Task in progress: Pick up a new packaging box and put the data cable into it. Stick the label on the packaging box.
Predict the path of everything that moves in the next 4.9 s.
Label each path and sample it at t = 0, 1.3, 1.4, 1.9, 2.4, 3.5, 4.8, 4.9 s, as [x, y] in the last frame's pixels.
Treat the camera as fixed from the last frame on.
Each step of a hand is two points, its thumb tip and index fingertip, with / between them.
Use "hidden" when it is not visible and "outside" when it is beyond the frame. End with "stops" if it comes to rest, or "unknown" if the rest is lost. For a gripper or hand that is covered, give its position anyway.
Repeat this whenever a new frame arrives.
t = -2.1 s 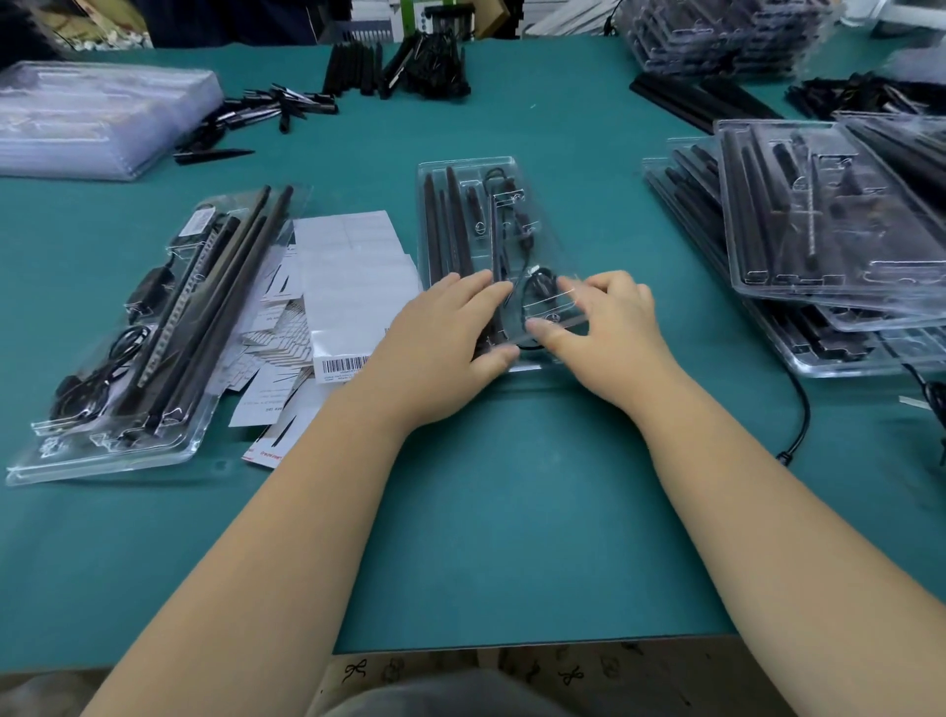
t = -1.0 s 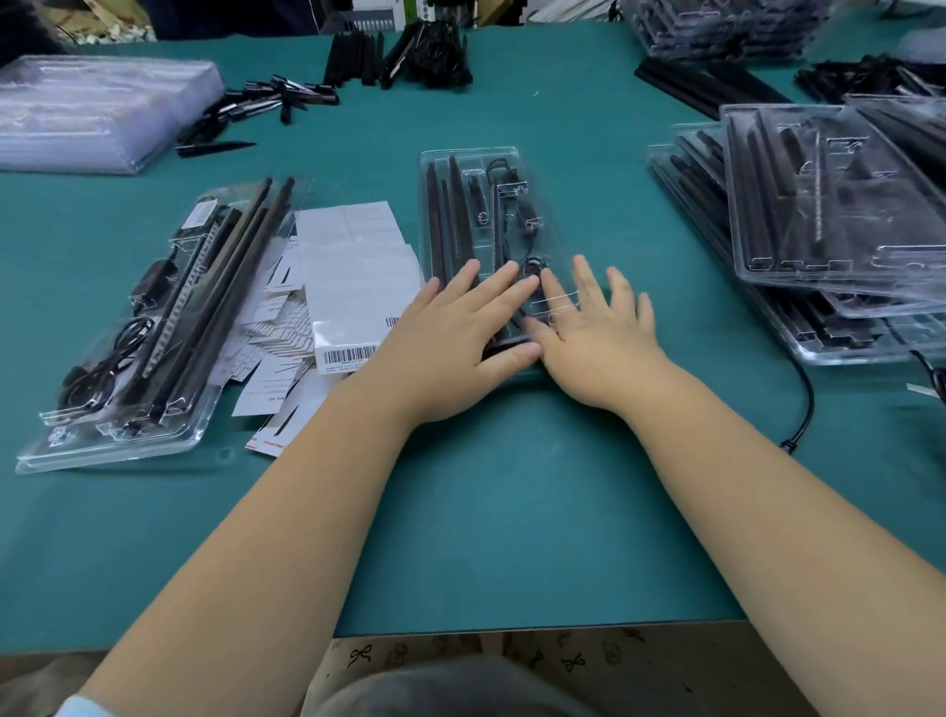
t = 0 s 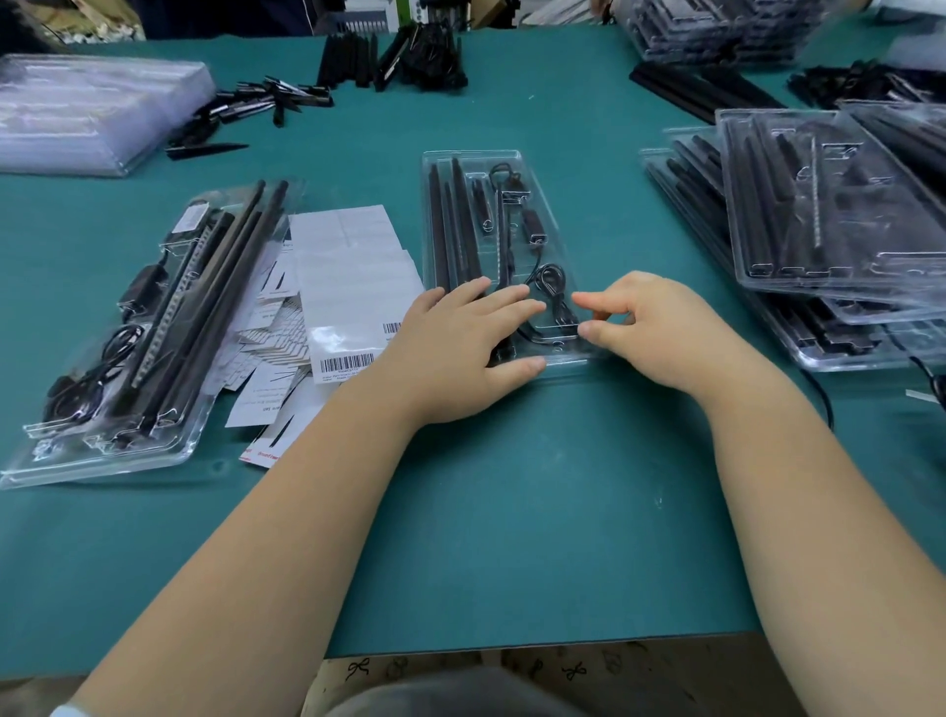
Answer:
small white instruction card: hidden hidden hidden [488, 182] [575, 287] [574, 305] [611, 274] [619, 264]
left hand: [542, 355]/[543, 294] [303, 303]/[313, 302] [291, 283]/[304, 294] [423, 218]/[432, 227] [568, 332]/[553, 313] [506, 234]/[486, 219] [571, 372]/[528, 269] [569, 368]/[533, 273]
right hand: [574, 318]/[566, 289] [585, 319]/[567, 288] [583, 321]/[566, 289] [559, 305]/[568, 294] [573, 316]/[543, 294] [575, 323]/[555, 317] [574, 277]/[589, 269] [585, 266]/[594, 263]

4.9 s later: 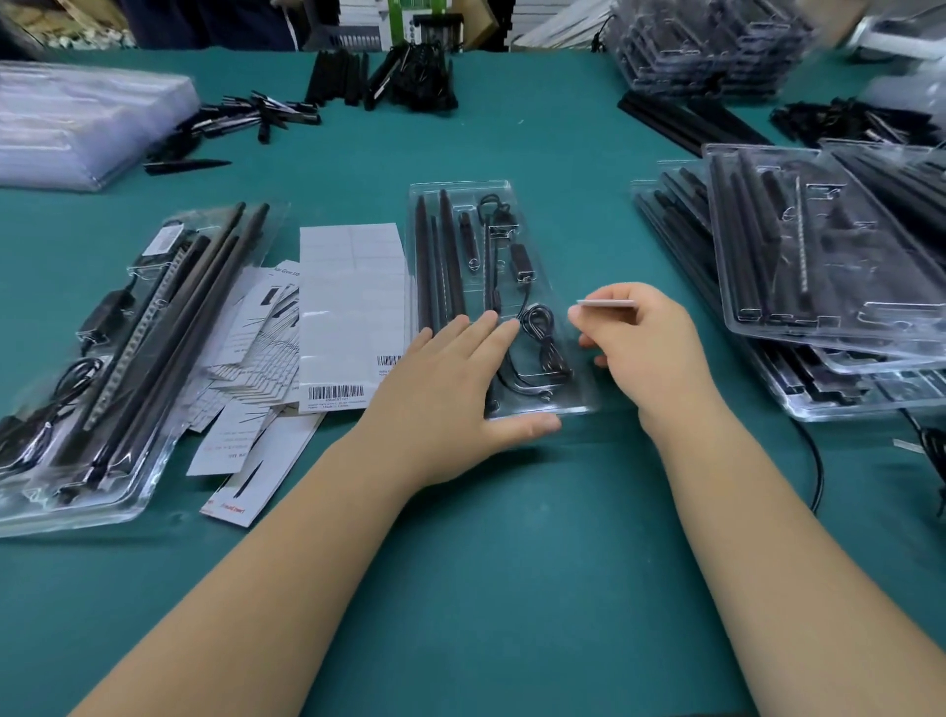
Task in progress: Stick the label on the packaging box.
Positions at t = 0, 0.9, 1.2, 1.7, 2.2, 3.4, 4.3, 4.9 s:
clear blister pack with black rods and cable: [489, 291] [490, 294] [491, 295] [493, 294] [493, 292] [495, 288] [491, 266] [487, 282]
small white instruction card: [608, 305] [575, 337] [546, 343] [538, 344] [541, 337] [552, 320] [547, 291] [548, 314]
left hand: [555, 416]/[520, 310] [538, 382]/[524, 341] [542, 381]/[524, 342] [540, 388]/[527, 342] [546, 404]/[538, 339] [552, 399]/[533, 321] [529, 374]/[530, 298] [512, 373]/[524, 320]
right hand: [573, 304]/[582, 302] [571, 350]/[579, 356] [540, 347]/[540, 324] [529, 355]/[531, 320] [566, 324]/[538, 312] [535, 368]/[554, 393] [541, 345]/[553, 378] [564, 326]/[544, 360]

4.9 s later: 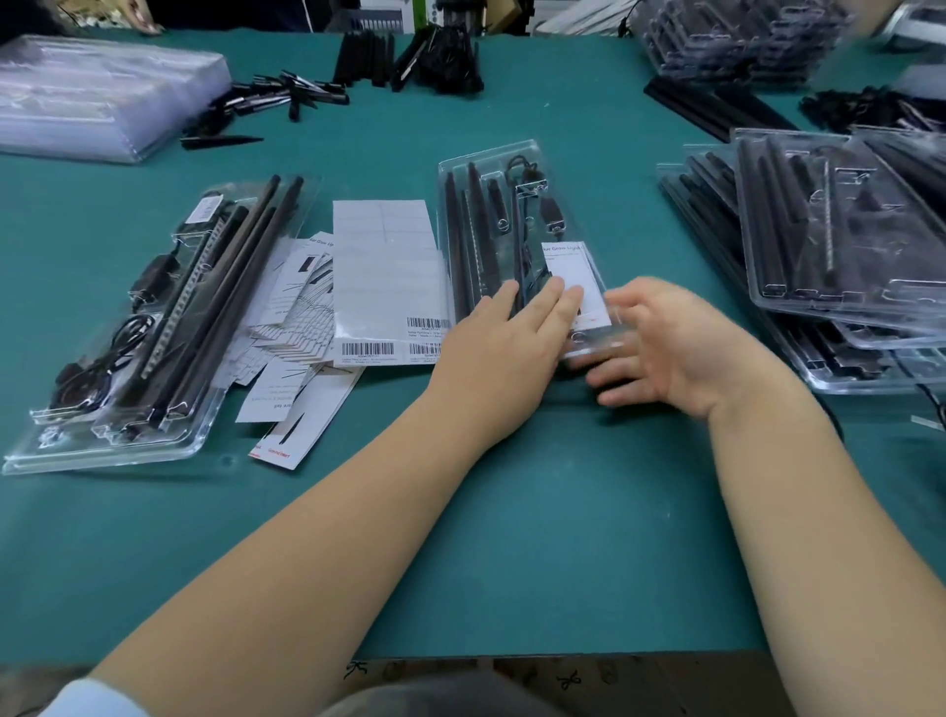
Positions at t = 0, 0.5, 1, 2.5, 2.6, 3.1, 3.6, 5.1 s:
clear blister pack with black rods and cable: [520, 251] [539, 271] [545, 278] [569, 346] [568, 350] [569, 347] [563, 339] [570, 366]
small white instruction card: [576, 285] [595, 313] [600, 321] [642, 445] [642, 448] [636, 444] [628, 443] [643, 467]
left hand: [539, 343]/[552, 291] [583, 385]/[563, 326] [571, 337]/[552, 283] [565, 371]/[561, 379] [562, 371]/[557, 379] [554, 361]/[559, 372] [568, 367]/[557, 375] [570, 335]/[528, 326]
right hand: [592, 297]/[571, 330] [605, 301]/[605, 313] [621, 314]/[622, 319] [578, 325]/[574, 324] [572, 327]/[576, 328] [570, 329]/[573, 332] [565, 344]/[575, 339] [582, 301]/[589, 309]

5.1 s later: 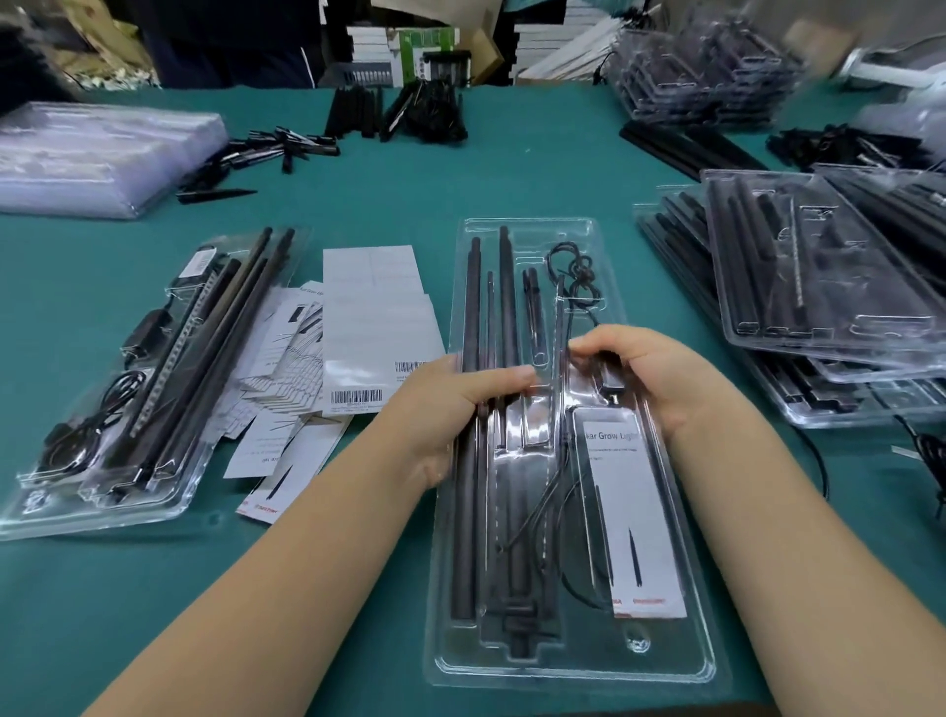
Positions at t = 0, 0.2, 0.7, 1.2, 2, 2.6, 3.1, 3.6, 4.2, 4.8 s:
clear blister pack with black rods and cable: [550, 414] [575, 391] [579, 411] [512, 401] [542, 395] [531, 408] [534, 416] stops
small white instruction card: [630, 510] [659, 497] [600, 454] [477, 460] [498, 478] [489, 486] stops
white barcode label backing sheet: [378, 328] [378, 328] [378, 328] [378, 328] [378, 328] [381, 328] [362, 308] [467, 302] [467, 342] [473, 347]
small barcode sticker: [411, 368] [411, 368] [411, 368] hidden hidden [408, 373] [398, 352] [504, 339] [507, 374] [500, 385]
left hand: [551, 381]/[513, 369] [554, 349]/[460, 292] [501, 288]/[555, 341] [493, 355]/[531, 348] [506, 361]/[451, 380] [374, 347]/[311, 307] [333, 303]/[346, 267] [419, 315]/[439, 279] [458, 365]/[474, 354] [462, 368]/[476, 359]
right hand: [563, 345]/[569, 353] [597, 301]/[597, 324] [614, 269]/[556, 310] [555, 312]/[540, 299] [549, 337]/[594, 312] [467, 411]/[469, 325] [470, 432]/[460, 342] [534, 340]/[521, 284] [485, 375]/[471, 350] [483, 382]/[475, 371]

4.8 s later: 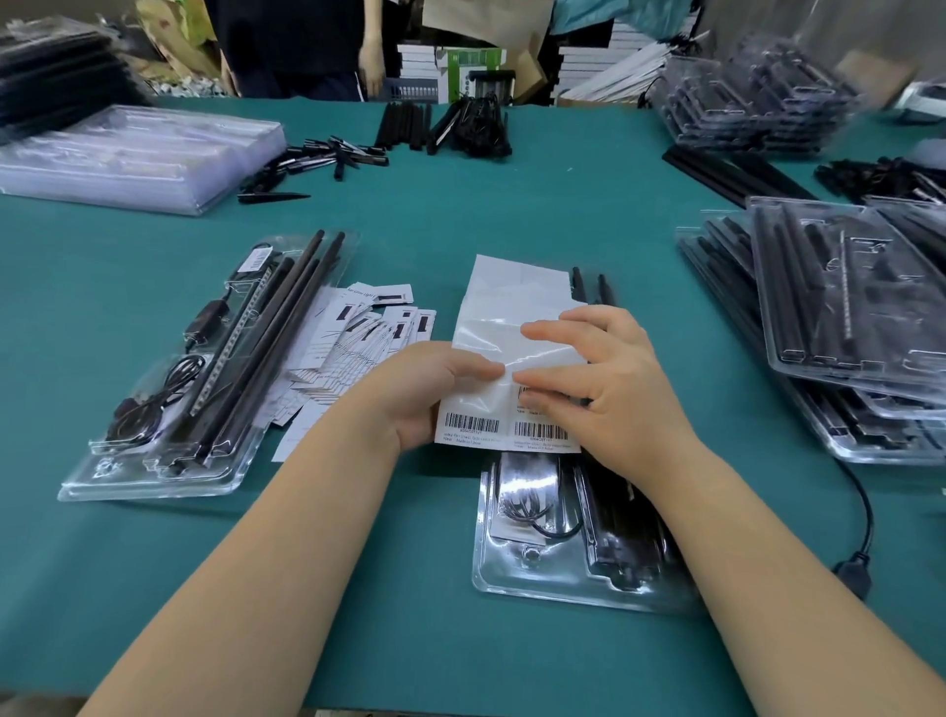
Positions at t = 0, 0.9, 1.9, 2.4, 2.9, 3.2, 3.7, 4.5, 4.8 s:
clear blister pack with black rods and cable: [569, 461] [569, 461] [579, 442] [565, 432] [564, 431] [566, 429] [574, 424] [578, 428] [587, 435]
small white instruction card: [523, 495] [523, 495] [547, 523] [543, 517] [544, 518] [545, 518] [542, 519] [538, 525] [552, 532]
white barcode label backing sheet: [513, 355] [405, 316] [395, 330] stops
small barcode sticker: [538, 393] [562, 314] [526, 271] [504, 305] [503, 309] [504, 314] [501, 311] stops
left hand: [502, 375]/[515, 367] [389, 339]/[347, 283] [619, 438]/[552, 328] [611, 434]/[553, 325] [609, 438]/[555, 327] [607, 438]/[556, 328] [617, 436]/[519, 322] [614, 434]/[526, 334] [594, 409]/[543, 348]
right hand: [523, 389]/[516, 378] [564, 354]/[561, 312] [521, 246]/[538, 259] [495, 280]/[516, 292] [499, 293]/[509, 297] [491, 290]/[533, 291] [491, 321]/[521, 303] [592, 245]/[574, 259] [607, 394]/[615, 359]

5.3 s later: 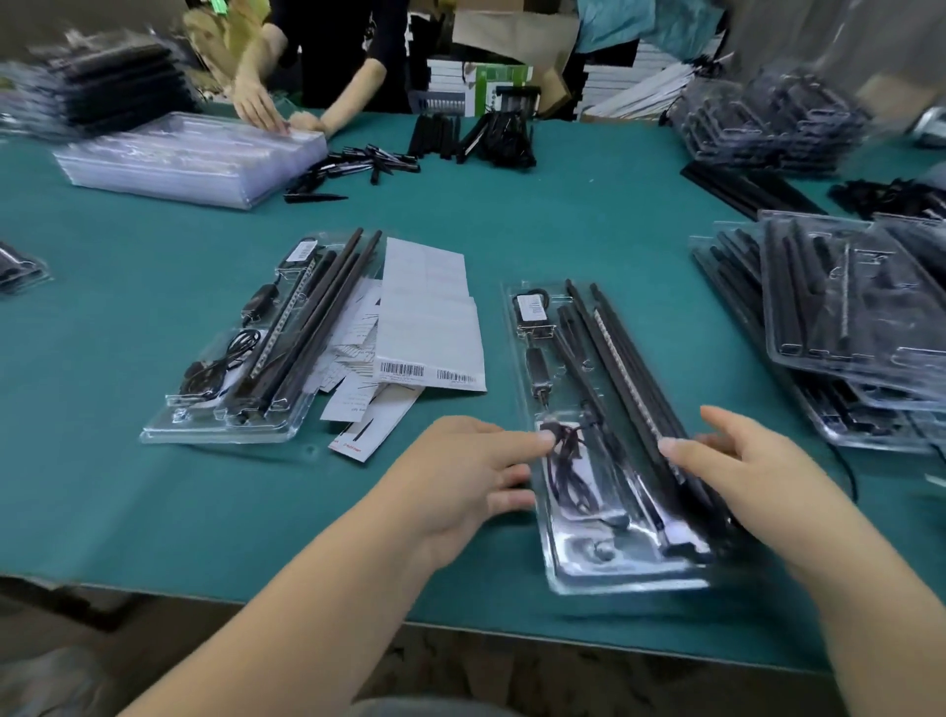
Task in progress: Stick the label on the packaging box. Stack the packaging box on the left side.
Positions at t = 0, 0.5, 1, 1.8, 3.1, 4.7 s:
clear blister pack with black rods and cable: [606, 414] [427, 302] [277, 316] [259, 310] [241, 317] [241, 317]
small white instruction card: [579, 473] [365, 345] hidden hidden hidden hidden
small barcode sticker: [531, 308] [409, 187] [280, 230] [279, 232] [271, 236] [271, 236]
clear blister pack with black rods: [859, 296] [859, 296] [859, 296] [859, 296] [859, 296] [670, 277]
left hand: [560, 446]/[539, 447] [342, 316]/[356, 313] [224, 316]/[225, 322] [222, 316]/[203, 344] [585, 330]/[591, 332] [569, 342]/[568, 348]
right hand: [659, 435]/[692, 396] [477, 335]/[487, 361] [296, 331]/[319, 348] [231, 364]/[267, 363] [594, 341]/[577, 340] outside

